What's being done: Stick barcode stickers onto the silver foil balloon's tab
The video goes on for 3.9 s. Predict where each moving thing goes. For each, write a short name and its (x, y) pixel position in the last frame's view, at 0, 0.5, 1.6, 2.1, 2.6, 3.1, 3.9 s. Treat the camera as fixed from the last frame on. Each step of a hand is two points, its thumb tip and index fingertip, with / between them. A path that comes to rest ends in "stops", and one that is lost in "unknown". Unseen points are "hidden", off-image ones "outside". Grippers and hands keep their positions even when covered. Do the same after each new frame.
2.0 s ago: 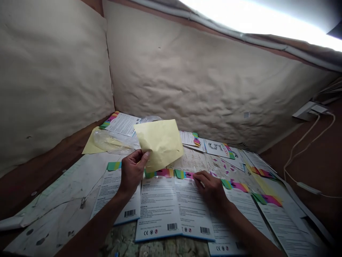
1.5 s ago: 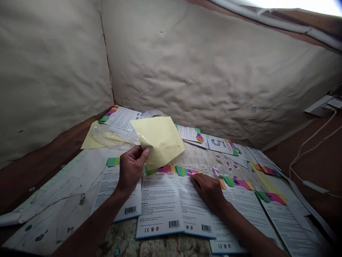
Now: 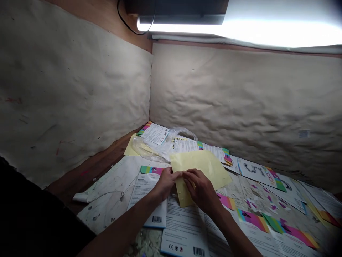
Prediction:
yellow sticker backing sheet: (199, 173) (200, 183) (197, 176) (196, 172) (194, 171) (195, 172) (198, 182)
left hand: (185, 172)/(185, 171) (188, 176)/(188, 173) (193, 179)/(191, 181) (189, 175)/(185, 174) (188, 174)/(183, 174) (188, 173)/(184, 169) (187, 173)/(187, 170)
right hand: (188, 179)/(181, 174) (193, 176)/(189, 176) (203, 176)/(199, 178) (262, 225)/(257, 220) (257, 227)/(250, 222) (260, 244)/(249, 232) (191, 176)/(186, 172)

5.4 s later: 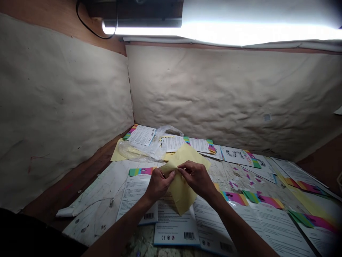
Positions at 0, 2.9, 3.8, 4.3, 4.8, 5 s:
yellow sticker backing sheet: (183, 175) hidden (178, 168) (186, 179) (191, 185) (189, 181)
right hand: (181, 170)/(178, 170) (275, 207)/(271, 205) (273, 218)/(268, 215) (202, 189)/(197, 186) (188, 206)/(183, 203) (192, 202)/(184, 197)

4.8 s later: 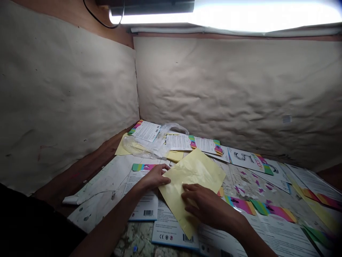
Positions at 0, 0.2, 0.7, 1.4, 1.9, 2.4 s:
yellow sticker backing sheet: (192, 186) (191, 181) (188, 171) (182, 165) (174, 157) (161, 159)
left hand: (171, 182)/(173, 172) (173, 177)/(174, 169) (175, 164)/(177, 162) (182, 185)/(186, 179) (181, 172)/(182, 169) (184, 177)/(184, 177)
right hand: (188, 207)/(183, 204) (192, 205)/(184, 198) (186, 196)/(188, 165) (206, 175)/(193, 164) (195, 182)/(191, 166) (191, 182)/(185, 175)

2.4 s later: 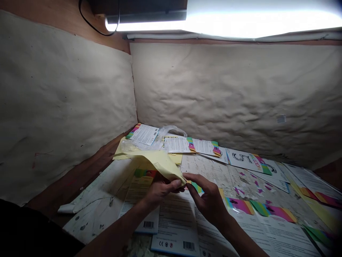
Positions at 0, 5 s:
yellow sticker backing sheet: (159, 163) outside
right hand: (189, 186)/(183, 178) outside

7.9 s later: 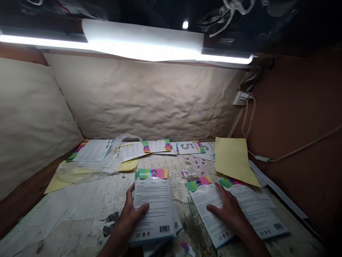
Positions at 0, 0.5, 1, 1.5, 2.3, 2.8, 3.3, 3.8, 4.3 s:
yellow sticker backing sheet: (234, 160) (234, 160) (234, 160) (234, 160) (234, 160) (232, 152) (227, 137) (192, 182) (192, 182)
foil balloon packet with rainbow tab: (153, 205) (142, 189) hidden hidden hidden hidden hidden hidden hidden
foil balloon packet with rainbow tab: (213, 210) (157, 212) (156, 208) (145, 205) (149, 207) stops
white barcode sticker strip: (276, 188) (276, 188) (276, 188) (276, 188) (276, 188) (276, 188) (276, 188) (276, 188) (260, 173)
left hand: (149, 198)/(136, 184) (133, 196)/(132, 179) (144, 214)/(133, 180) (139, 198)/(136, 176) (141, 205)/(142, 183) (141, 201)/(144, 183) (139, 195)/(141, 178) stops
right hand: (211, 200)/(217, 182) (172, 193)/(174, 183) (161, 213)/(170, 184) (147, 168)/(147, 162) (195, 158)/(200, 149) unknown

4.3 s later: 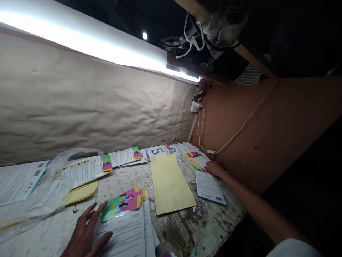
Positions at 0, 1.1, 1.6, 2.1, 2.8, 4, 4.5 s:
white barcode sticker strip: (213, 163) (184, 180) (184, 180) (180, 182) (161, 178) (127, 176) (128, 185)

